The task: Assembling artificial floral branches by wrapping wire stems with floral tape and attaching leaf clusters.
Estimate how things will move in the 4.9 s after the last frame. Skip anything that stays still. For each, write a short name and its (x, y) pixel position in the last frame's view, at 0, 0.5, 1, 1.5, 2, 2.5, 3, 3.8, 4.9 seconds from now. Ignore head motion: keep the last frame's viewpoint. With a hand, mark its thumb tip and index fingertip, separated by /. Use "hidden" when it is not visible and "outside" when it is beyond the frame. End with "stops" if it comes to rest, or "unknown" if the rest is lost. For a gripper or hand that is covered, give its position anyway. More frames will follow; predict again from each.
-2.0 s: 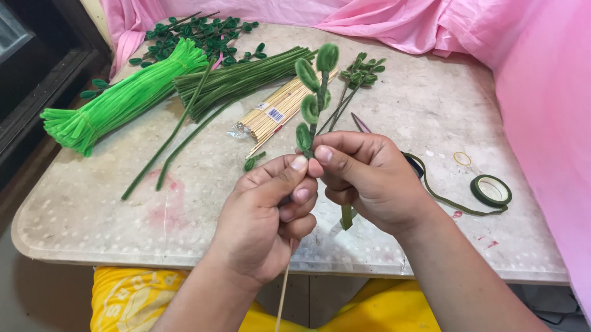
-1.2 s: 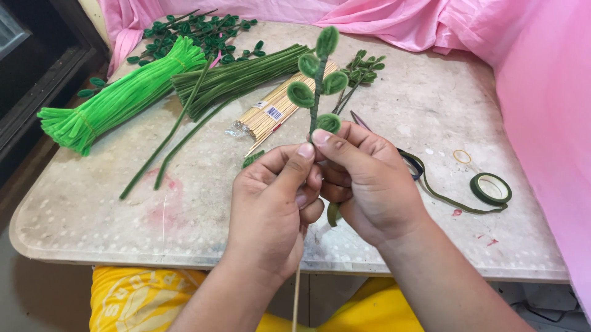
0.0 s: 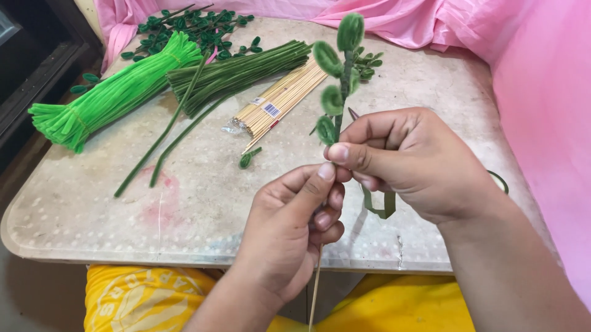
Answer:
wooden skewer stem with green pipe-cleaner leaves: (332, 161) (339, 148) (309, 153) (303, 158) (299, 157) (310, 162) (306, 164) (294, 162) (294, 161)
green floral tape strip: (380, 208) (367, 203) (372, 218) (362, 212) (367, 207) (354, 214) (367, 210) (354, 216) (312, 201)
left hand: (331, 170)/(344, 179) (339, 152)/(351, 165) (303, 149)/(329, 171) (305, 160)/(297, 183) (300, 159)/(289, 181) (303, 162)/(316, 184) (303, 167)/(308, 184) (295, 168)/(301, 180) (294, 167)/(294, 183)
right hand: (330, 154)/(339, 164) (338, 129)/(348, 147) (331, 148)/(318, 146) (315, 149)/(304, 153) (315, 149)/(321, 166) (316, 156)/(306, 160) (315, 157)/(318, 168) (317, 161)/(313, 168) (303, 140)/(308, 135)

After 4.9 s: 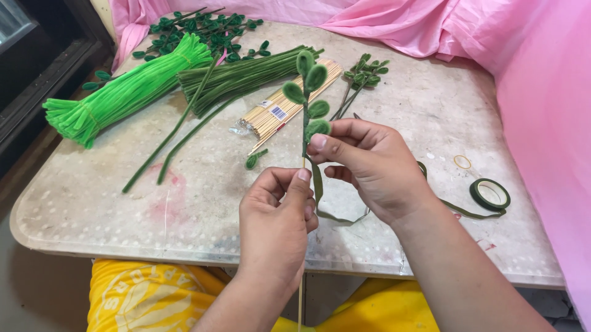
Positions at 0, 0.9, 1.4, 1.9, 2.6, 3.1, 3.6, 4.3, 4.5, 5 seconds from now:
wooden skewer stem with green pipe-cleaner leaves: (304, 163) (312, 165) (314, 165) (310, 166) (296, 165) (300, 170) (316, 176) (259, 173) (240, 165) (232, 164)
small green pipe-cleaner leaf: (253, 160) (253, 160) (253, 160) (253, 160) (253, 160) (253, 160) (253, 160) (253, 160) (258, 156) (270, 143)
green floral tape strip: (321, 205) (321, 205) (321, 205) (331, 203) (354, 218) (353, 223) (353, 224) (291, 185) (258, 186) (258, 186)
left hand: (304, 169)/(303, 184) (317, 170)/(310, 183) (319, 171)/(314, 184) (316, 169)/(315, 181) (298, 169)/(297, 185) (298, 171)/(314, 181) (319, 184)/(326, 190) (260, 180)/(267, 190) (243, 170)/(250, 179) (236, 169)/(244, 178)
right hand: (314, 143)/(319, 138) (315, 140)/(314, 146) (320, 139)/(326, 153) (314, 152)/(309, 161) (317, 169)/(319, 174) (316, 167)/(322, 176) (318, 167)/(318, 178) (272, 147)/(266, 162) (262, 165)/(242, 157) (269, 144)/(274, 136)

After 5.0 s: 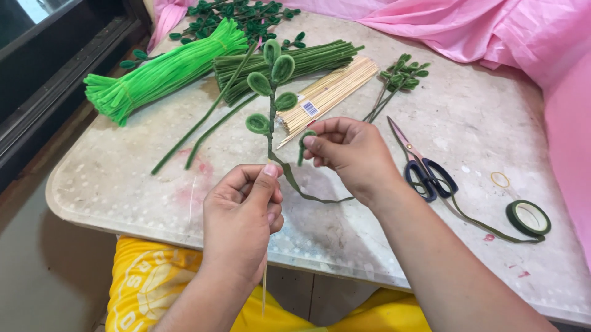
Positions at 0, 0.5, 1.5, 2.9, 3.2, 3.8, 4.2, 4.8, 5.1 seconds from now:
wooden skewer stem with green pipe-cleaner leaves: (270, 160) (304, 162) (314, 170) (338, 168) (345, 174) (351, 172) (342, 179) (346, 173) (346, 168)
small green pipe-cleaner leaf: (306, 141) (312, 138) (330, 151) (356, 151) (355, 153) (345, 146) (342, 146) (348, 142) (348, 138)
green floral tape strip: (300, 192) (300, 192) (378, 211) (387, 234) (399, 238) (401, 235) (394, 234) (392, 232) (399, 238)
left hand: (274, 166)/(280, 177) (306, 167)/(310, 184) (309, 175)/(322, 189) (337, 169)/(345, 185) (339, 177)/(350, 197) (353, 154)/(346, 160) (346, 170)/(334, 174) (352, 178)/(355, 179) (347, 171)/(355, 184)
right hand: (305, 142)/(311, 134) (315, 139)/(318, 137) (330, 148)/(337, 146) (348, 162)/(343, 174) (355, 171)/(333, 170) (355, 165)/(345, 168) (352, 160)/(349, 165) (352, 157)/(348, 165) (360, 159)/(338, 157)

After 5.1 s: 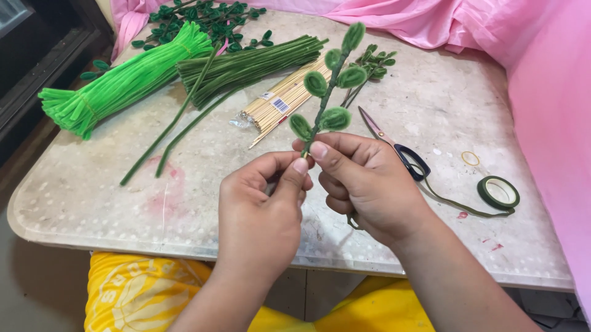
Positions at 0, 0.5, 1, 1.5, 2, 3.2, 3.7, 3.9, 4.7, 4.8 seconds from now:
wooden skewer stem with green pipe-cleaner leaves: (304, 158) (315, 159) (311, 170) (317, 169) (324, 174) (318, 162) (321, 165) (325, 171) (323, 174) (327, 176)
small green pipe-cleaner leaf: (300, 127) (328, 133) (324, 145) (332, 137) (326, 137) (331, 118) (335, 127) (325, 124) (339, 134) (342, 134)
green floral tape strip: (353, 221) (353, 218) (356, 225) (358, 220) (366, 221) (370, 205) (364, 204) (367, 202) (362, 210) (362, 209)
left hand: (304, 161)/(313, 173) (316, 163)/(320, 167) (311, 169)/(314, 181) (313, 166)/(327, 173) (326, 179)/(323, 188) (313, 162)/(328, 177) (321, 174)/(327, 178) (325, 176)/(338, 185) (323, 180)/(337, 194) (329, 180)/(344, 197)
right hand: (315, 148)/(296, 149) (318, 150)/(327, 160) (317, 164)/(300, 164) (331, 160)/(330, 166) (331, 163)/(319, 164) (330, 151)/(311, 150) (322, 153)/(308, 154) (319, 157)/(323, 173) (322, 161)/(310, 176) (327, 163)/(317, 180)

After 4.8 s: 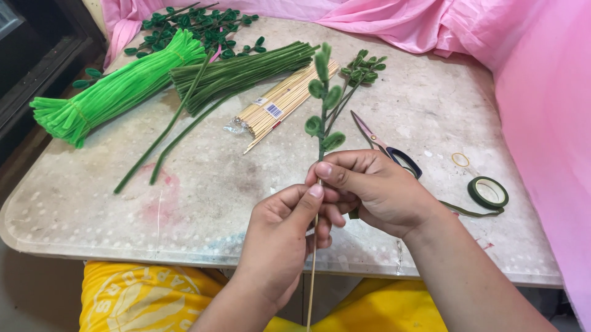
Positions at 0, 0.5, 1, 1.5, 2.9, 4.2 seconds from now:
wooden skewer stem with green pipe-cleaner leaves: (319, 182) (313, 183) (317, 183) (304, 199) (303, 179) (303, 149)
small green pipe-cleaner leaf: (333, 141) (315, 159) (332, 159) (312, 182) (316, 147) (322, 97)
green floral tape strip: (354, 213) (353, 219) (353, 224) hidden (336, 217) (314, 134)
left hand: (321, 186)/(337, 202) (326, 163)/(322, 156) (327, 162)/(335, 155) (303, 108)/(294, 118) (310, 163)/(293, 121) (300, 159)/(316, 166)
right hand: (319, 169)/(310, 186) (318, 192)/(331, 210) (322, 191)/(319, 213) (307, 208)/(302, 231) (306, 172)/(314, 192) (323, 143)/(310, 148)

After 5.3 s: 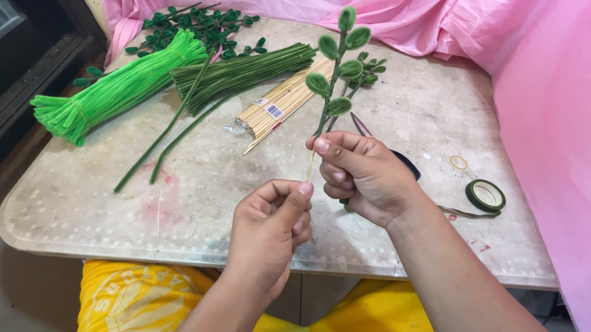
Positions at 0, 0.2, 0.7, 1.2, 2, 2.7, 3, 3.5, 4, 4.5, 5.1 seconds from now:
wooden skewer stem with green pipe-cleaner leaves: (314, 150) (303, 135) (322, 134) (323, 129) (322, 123) (289, 133) (289, 139) (302, 139) (311, 133) (290, 129) (283, 122)
small green pipe-cleaner leaf: (339, 106) (303, 87) (320, 78) (325, 67) (289, 87) (261, 103) (249, 93) (280, 92) (306, 75) (260, 80) hidden
green floral tape strip: (344, 201) (312, 140) (337, 212) (344, 205) (354, 211) (373, 215) (383, 220) (391, 227) (390, 218) (373, 229) (349, 210)
left hand: (309, 185)/(304, 195) (293, 166)/(302, 181) (301, 173)/(319, 184) (305, 176)/(317, 190) (317, 194)/(313, 197) (314, 141)/(304, 157) (293, 130)/(308, 148) (316, 150)/(303, 150) (311, 136)/(321, 126) (296, 135)/(303, 142) (293, 125)/(290, 103)
right hand: (319, 146)/(318, 150) (320, 148)/(307, 154) (325, 151)/(312, 153) (325, 143)/(308, 149) (321, 143)/(311, 150) (302, 173)/(327, 175) (318, 174)/(304, 180) (305, 175)/(323, 186) (322, 175)/(320, 191) (314, 184)/(297, 194) (306, 169)/(306, 181)

